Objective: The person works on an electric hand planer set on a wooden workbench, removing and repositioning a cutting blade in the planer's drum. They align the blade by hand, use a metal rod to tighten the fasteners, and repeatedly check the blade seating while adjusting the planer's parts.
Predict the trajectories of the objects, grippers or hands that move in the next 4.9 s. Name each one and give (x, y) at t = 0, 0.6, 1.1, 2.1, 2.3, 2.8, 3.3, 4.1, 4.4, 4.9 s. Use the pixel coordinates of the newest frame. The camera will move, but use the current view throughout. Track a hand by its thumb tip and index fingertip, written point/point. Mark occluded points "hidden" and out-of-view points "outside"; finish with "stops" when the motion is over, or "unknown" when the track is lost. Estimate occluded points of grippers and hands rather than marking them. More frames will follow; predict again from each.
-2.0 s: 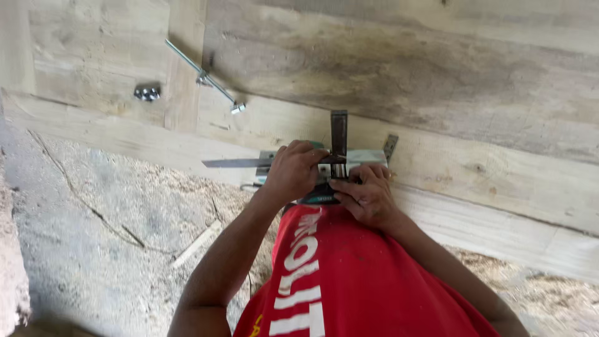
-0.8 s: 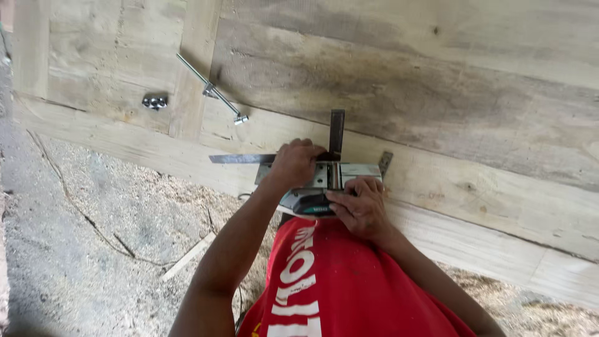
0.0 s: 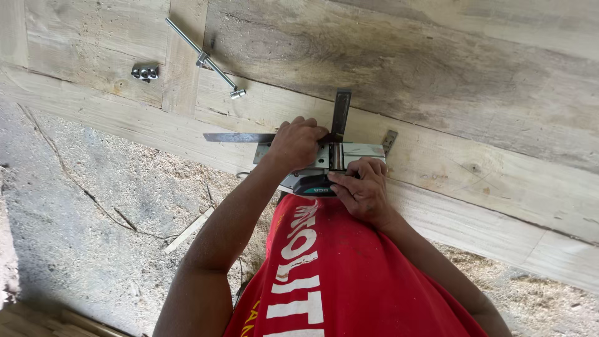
teal and silver electric hand planer: (318, 168) (317, 164) (318, 166) (316, 165) (318, 162) (320, 172) (331, 163) (328, 160) stops
dark metal try square: (326, 138) (309, 97) (323, 90) (317, 93) stops
small chrome socket: (238, 94) (238, 94) (238, 94) hidden hidden hidden (275, 89) stops
left hand: (315, 143)/(326, 133) (254, 95)/(257, 83) (298, 119)/(309, 108) (320, 153)/(326, 147) (330, 148)/(326, 141) (324, 172)/(328, 167) (286, 92)/(280, 86) (343, 142)/(347, 141) (351, 154)/(356, 152) (351, 149)/(350, 144)
right hand: (334, 188)/(331, 177) (334, 190)/(333, 178) (330, 193)/(332, 180) (326, 191)/(329, 183) (325, 194)/(328, 182) (331, 193)/(335, 180) (346, 188)/(352, 177) (362, 170)/(376, 170) (361, 170)/(376, 170) (359, 159)/(376, 163)

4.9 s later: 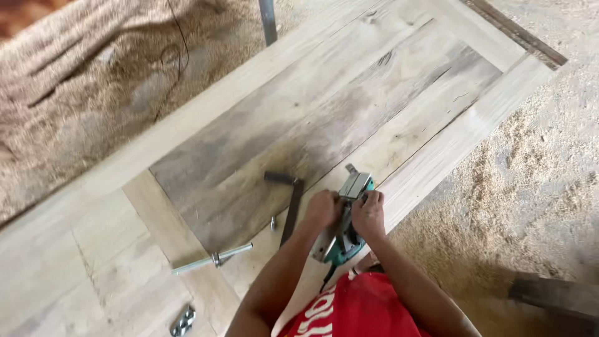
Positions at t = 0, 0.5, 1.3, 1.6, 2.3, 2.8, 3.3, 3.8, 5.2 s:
left hand: (346, 197)/(342, 198) (345, 194)/(335, 195) (325, 212)/(322, 211) (335, 212)/(328, 217) (342, 219)/(339, 219) (341, 220)/(339, 218) (341, 217)/(338, 217) (340, 214)/(335, 224) (342, 214)/(335, 219)
right hand: (356, 194)/(365, 185) (353, 190)/(363, 182) (351, 232)/(346, 222) (362, 231)/(356, 220) (369, 235)/(361, 222) (369, 234)/(361, 222) (367, 234)/(361, 220) (367, 233)/(361, 219) (366, 229)/(363, 214)

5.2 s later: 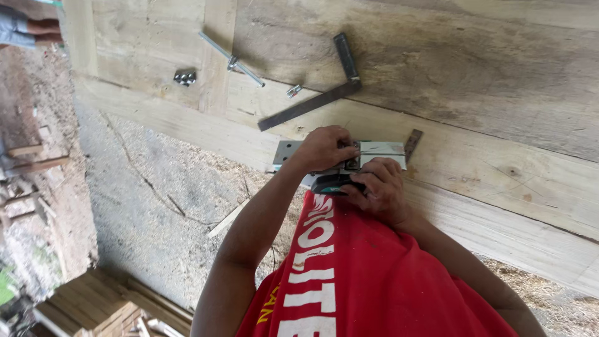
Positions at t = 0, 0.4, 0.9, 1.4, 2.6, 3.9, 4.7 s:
left hand: (356, 153)/(349, 148) (367, 147)/(362, 138) (365, 149)/(369, 141) (354, 147)/(352, 142) (352, 153)/(349, 150) stops

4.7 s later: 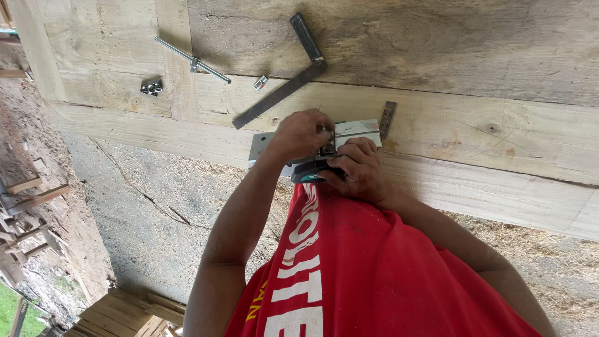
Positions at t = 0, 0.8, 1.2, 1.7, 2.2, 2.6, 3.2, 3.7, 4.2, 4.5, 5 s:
steel T-handle wrench rod: (194, 61) (194, 61) (194, 61) (194, 61) (199, 67) (237, 102) (246, 169) (278, 201) (289, 207) (306, 192) (310, 123)
small chrome socket: (261, 82) (261, 82) (261, 82) (261, 82) (265, 82) (259, 118) (242, 193) (280, 223) (293, 232) (304, 193) (320, 142)
left hand: (332, 135)/(330, 132) (331, 135)/(326, 133) (329, 134)/(331, 133) (291, 95)/(290, 87) (208, 64)/(201, 61) (245, 102)/(252, 105) (243, 176)/(255, 177) (275, 208)/(284, 203) (286, 215)/(295, 205) (306, 199)/(313, 189) (323, 129)/(317, 130)
right hand: (321, 174)/(333, 163) (321, 175)/(329, 163) (321, 176)/(330, 162) (331, 171)/(333, 153) (269, 86)/(268, 78) (274, 119)/(277, 113) (257, 201)/(261, 185) (291, 222)/(291, 210) (319, 214)/(318, 197) (361, 193)/(347, 161) (319, 170)/(330, 158)

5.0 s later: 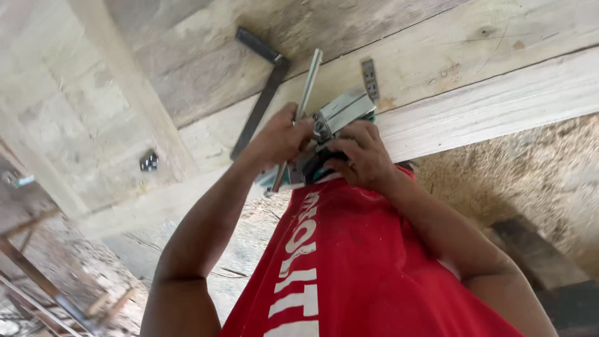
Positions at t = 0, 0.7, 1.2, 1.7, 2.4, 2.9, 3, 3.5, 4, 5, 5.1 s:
steel T-handle wrench rod: (298, 122) (297, 135) (306, 132) (285, 108) (291, 104) (290, 124) (292, 121) (287, 118) (295, 122) (294, 128) (296, 123)
small chrome socket: (314, 134) (313, 137) (306, 129) (299, 121) (315, 111) (309, 134) (305, 132) (304, 128) (305, 133) (309, 128) (312, 126)
left hand: (312, 121)/(308, 125) (311, 128)/(306, 143) (313, 137)/(306, 139) (296, 120)/(293, 125) (294, 115)/(313, 113) (302, 128)/(299, 136) (300, 139)/(302, 134) (297, 134)/(293, 130) (300, 143)/(299, 139) (295, 141)/(312, 136) (294, 134)/(314, 132)
right hand: (329, 162)/(334, 146) (315, 179)/(321, 164) stops

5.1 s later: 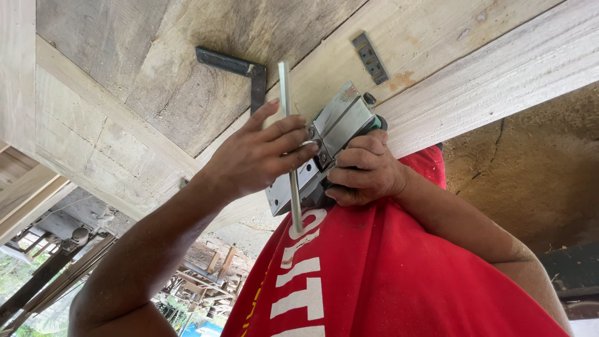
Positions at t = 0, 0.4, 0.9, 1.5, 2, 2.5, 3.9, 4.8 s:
steel T-handle wrench rod: (290, 146) (284, 137) (294, 143) (291, 137) (279, 131) (289, 138) (293, 125) (295, 137)
left hand: (296, 153)/(317, 144) (301, 134)/(301, 141) (299, 153)/(314, 146) (303, 154)/(303, 147) (296, 144)/(291, 142) (305, 150)/(306, 145) (310, 117)/(297, 121) (314, 128)/(300, 136)

